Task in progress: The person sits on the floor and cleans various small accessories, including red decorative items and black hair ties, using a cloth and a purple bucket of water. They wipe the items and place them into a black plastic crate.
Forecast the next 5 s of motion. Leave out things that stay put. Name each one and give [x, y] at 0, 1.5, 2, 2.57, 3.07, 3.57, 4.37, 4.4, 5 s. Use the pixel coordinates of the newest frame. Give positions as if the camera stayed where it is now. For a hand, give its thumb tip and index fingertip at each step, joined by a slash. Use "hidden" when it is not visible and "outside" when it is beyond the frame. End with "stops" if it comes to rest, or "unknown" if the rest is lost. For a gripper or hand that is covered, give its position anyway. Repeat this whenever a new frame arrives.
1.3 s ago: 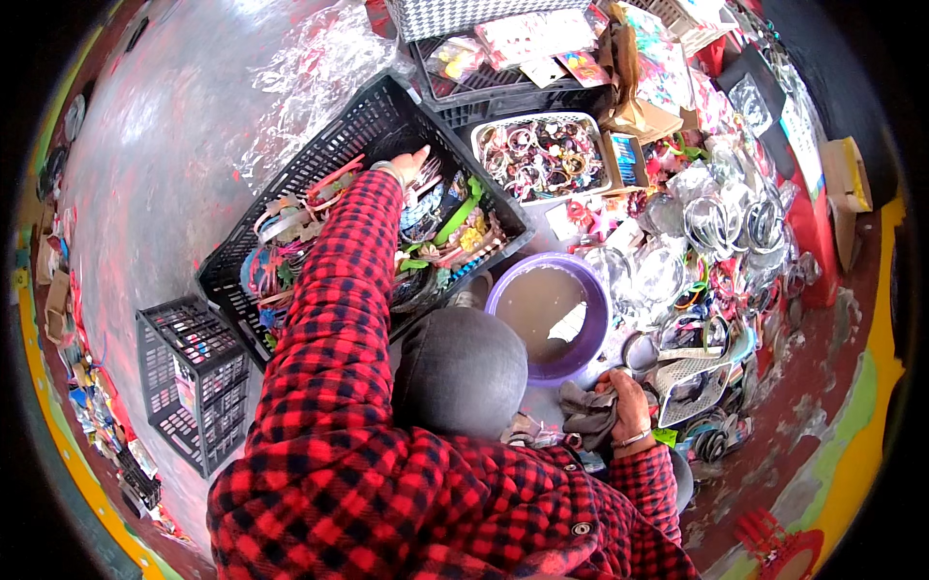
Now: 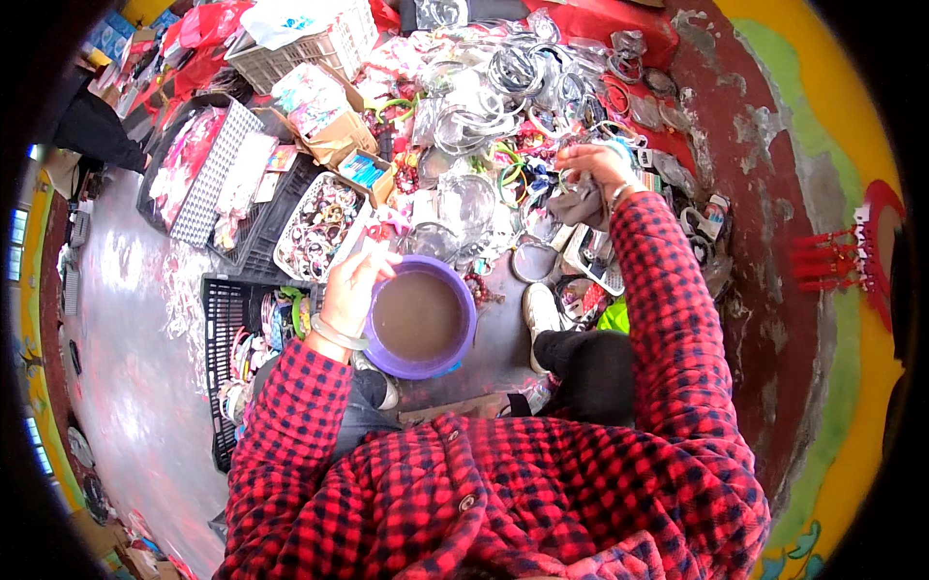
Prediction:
gray-brown cloth: [578, 200] [569, 219] [576, 228] [509, 271] [468, 241] [434, 264] [479, 249] [480, 248] [418, 253]
red decorated headband: hidden [533, 154] [547, 152] [336, 226] [402, 240] [421, 263] [429, 274] [429, 274] [410, 303]
left hand: [374, 253]/[387, 273] [384, 259]/[392, 275] [395, 244]/[402, 260] [323, 266]/[332, 246] [410, 281]/[415, 261] [417, 291]/[430, 281] [424, 314]/[441, 304] [424, 315]/[441, 305] [410, 317]/[420, 315]
right hand: [568, 163]/[562, 157] [553, 194]/[558, 189] [603, 170]/[594, 175] [532, 205]/[512, 208] [507, 203]/[477, 197] [448, 262]/[429, 228] [494, 202]/[478, 203] [496, 199]/[480, 200] [431, 285]/[448, 282]

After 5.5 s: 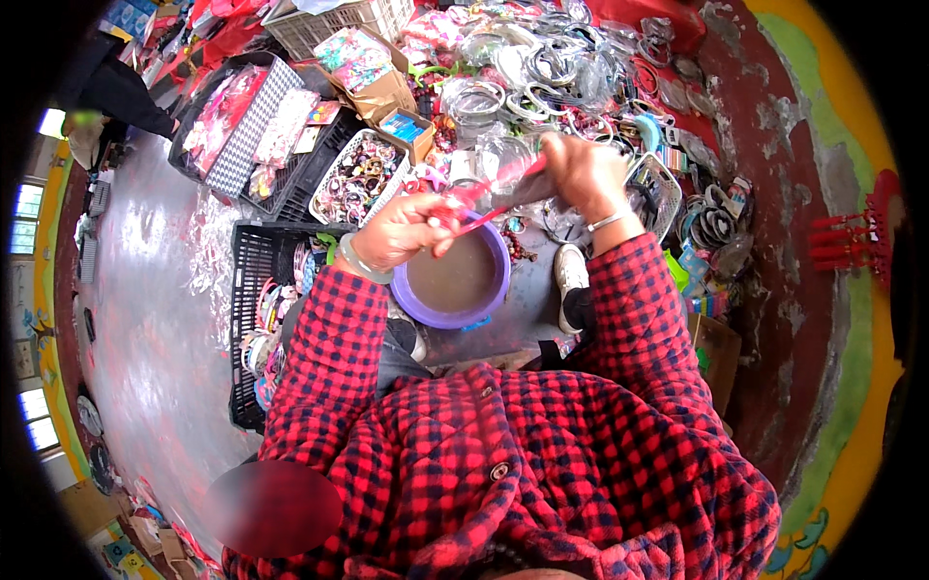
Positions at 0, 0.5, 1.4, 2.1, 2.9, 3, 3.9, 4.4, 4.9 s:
gray-brown cloth: [534, 184] [502, 188] [453, 183] [470, 208] [484, 228] [517, 209] [495, 171] [523, 182] [482, 190]
red decorated headband: [472, 207] [424, 165] [424, 169] [405, 168] [381, 179] [377, 175] [427, 180] [453, 184] [479, 227]
left hand: [441, 225]/[455, 217] [386, 155]/[405, 150] [408, 150]/[437, 139] [381, 143]/[385, 163] [359, 159]/[352, 196] [353, 155]/[348, 190] [480, 204]/[496, 194] [448, 183]/[467, 175] [483, 220]/[496, 225]
right hand: [548, 142]/[562, 153] [510, 175]/[509, 178] [443, 203]/[465, 201] [482, 235]/[492, 218] [506, 237]/[510, 230] [532, 204]/[538, 202] [495, 178]/[509, 160] [538, 160]/[531, 147] [490, 192]/[481, 177]

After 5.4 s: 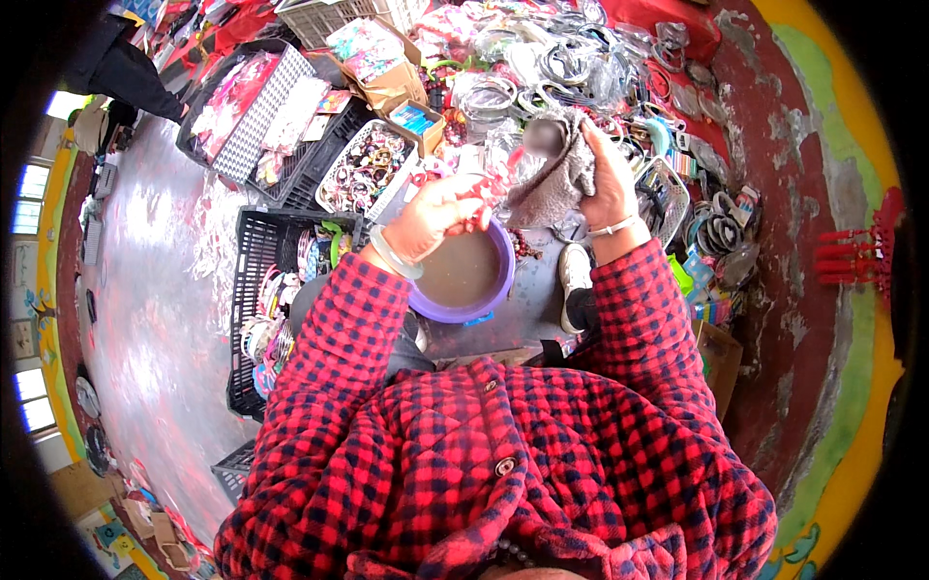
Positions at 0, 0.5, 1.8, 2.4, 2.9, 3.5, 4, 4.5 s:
gray-brown cloth: [555, 177] [514, 190] [467, 168] [489, 159] [489, 160] [510, 180] [500, 155] [520, 195]
red decorated headband: [489, 187] [491, 219] hidden [464, 173] [454, 166] [464, 171] [461, 162] [490, 190]
left hand: [478, 203]/[496, 197] [491, 212]/[504, 218] [457, 168]/[466, 145] [440, 155]/[468, 147] [432, 147]/[448, 143] [473, 169]/[486, 160] [462, 161]/[473, 155] [482, 184]/[498, 179]
right hand: [585, 127]/[571, 118] [517, 161]/[507, 153] [476, 183]/[471, 162] [487, 165]/[494, 154] [493, 168]/[500, 139] [511, 163]/[515, 156] [511, 153]/[510, 148] [515, 159]/[506, 168]

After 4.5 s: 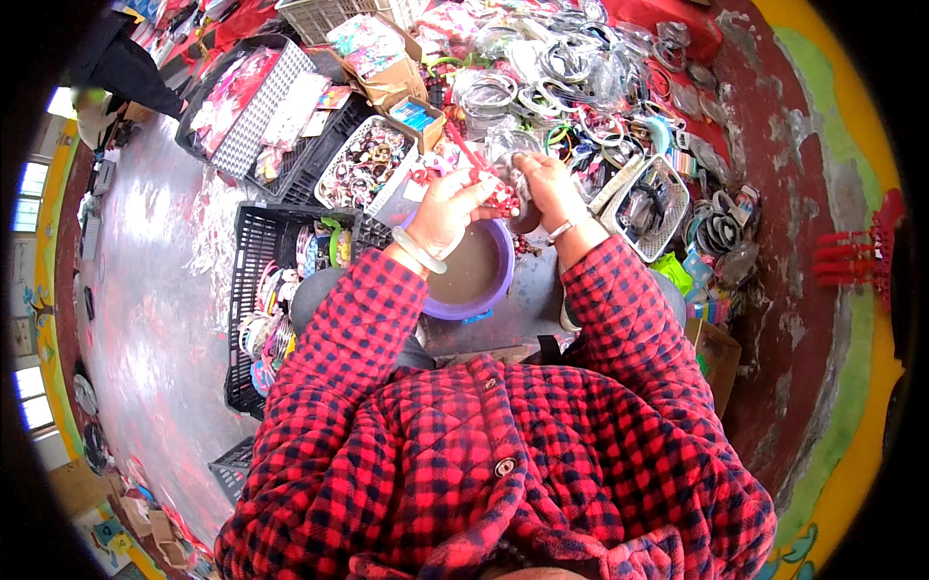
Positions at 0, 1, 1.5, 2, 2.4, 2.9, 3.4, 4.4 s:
gray-brown cloth: [521, 191] [508, 169] [490, 190] [489, 195] [489, 186] [478, 201] [556, 171] [535, 192]
red decorated headband: [491, 186] [458, 158] [458, 162] [455, 165] [457, 164] [424, 141] [405, 152] [483, 203]
left hand: [483, 179]/[499, 175] [431, 148]/[447, 146] [463, 158]/[472, 146] [448, 159]/[462, 148] [452, 151]/[464, 144] [420, 139]/[430, 132] [384, 152]/[407, 146] [460, 209]/[477, 215]
right hand: [516, 155]/[507, 165] [520, 153]/[506, 149] [481, 193]/[495, 185] [481, 200]/[494, 192] [488, 199]/[486, 175] [477, 215]/[476, 191] [554, 169]/[558, 165] [526, 162]/[531, 178]

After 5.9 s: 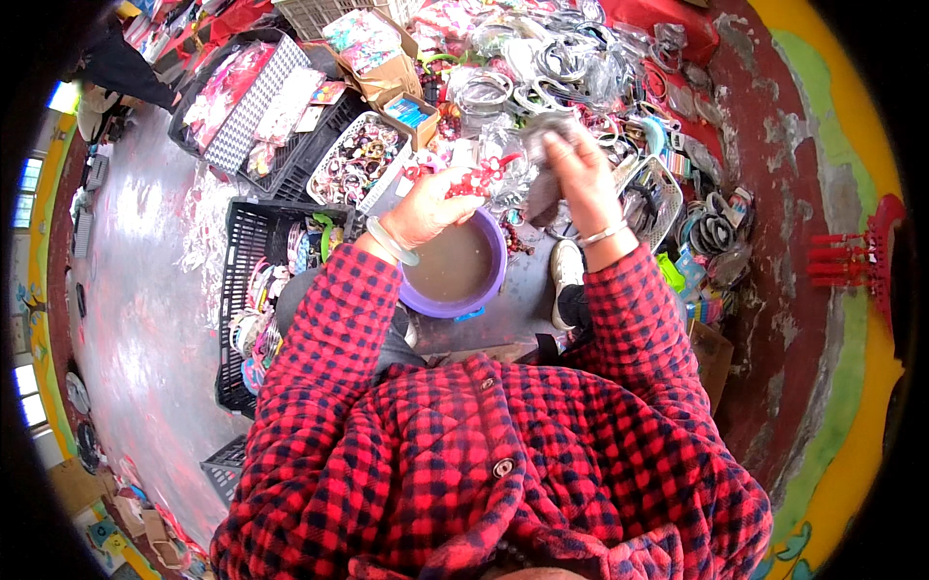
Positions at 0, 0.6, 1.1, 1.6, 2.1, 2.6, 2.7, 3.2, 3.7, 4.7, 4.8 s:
gray-brown cloth: [546, 162] [554, 159] [489, 172] [525, 170] [486, 170] [485, 193] [482, 201] [543, 237] [538, 251] [502, 248] [503, 248]
red decorated headband: [473, 178] [475, 174] [478, 205] [467, 166] [464, 184] [461, 201] [457, 212] [452, 241] [416, 247] [425, 252] [427, 251]
left hand: [481, 201]/[489, 194] [488, 201]/[496, 186] [496, 217]/[507, 202] [476, 187]/[487, 153] [488, 196]/[496, 153] [481, 217]/[479, 171] [479, 230]/[477, 182] [433, 210]/[449, 200] [391, 220]/[411, 222] [422, 234]/[427, 226] [422, 234]/[427, 227]
right hand: [547, 138]/[540, 126] [569, 126]/[559, 113] [497, 174]/[491, 155] [523, 151]/[528, 126] [489, 174]/[492, 157] [474, 196]/[492, 179] [474, 201]/[485, 185] [552, 177]/[541, 178] [516, 216]/[516, 205] [481, 215]/[487, 180] [482, 214]/[488, 181]

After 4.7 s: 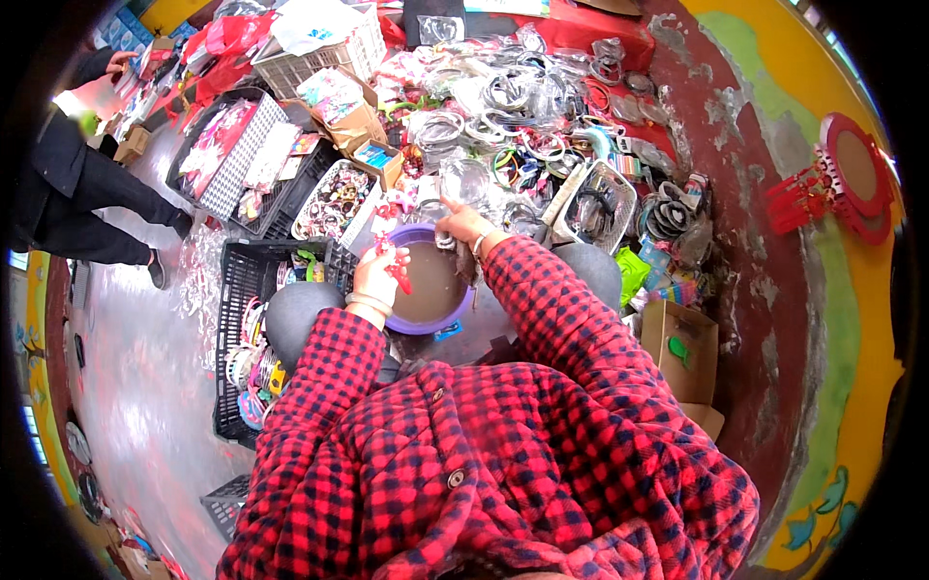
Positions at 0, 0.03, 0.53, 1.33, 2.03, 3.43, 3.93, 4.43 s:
gray-brown cloth: [462, 257] [463, 256] [460, 257] [439, 297] [451, 300] hidden hidden hidden
red decorated headband: [393, 265] [395, 265] [397, 266] [401, 256] [409, 267] [418, 275] [417, 272] [413, 268]
left hand: [389, 250]/[393, 243] [389, 249]/[394, 244] [392, 252]/[397, 246] [387, 243]/[393, 237] [395, 251]/[406, 253] [409, 260]/[415, 262] [401, 253]/[408, 256] [401, 252]/[406, 253]
right hand: [438, 227]/[443, 200] [439, 226]/[443, 200] [438, 225]/[442, 203] [417, 282]/[413, 261] [425, 280]/[427, 276] [431, 297]/[435, 295] [437, 285]/[440, 284] [432, 281]/[438, 277]

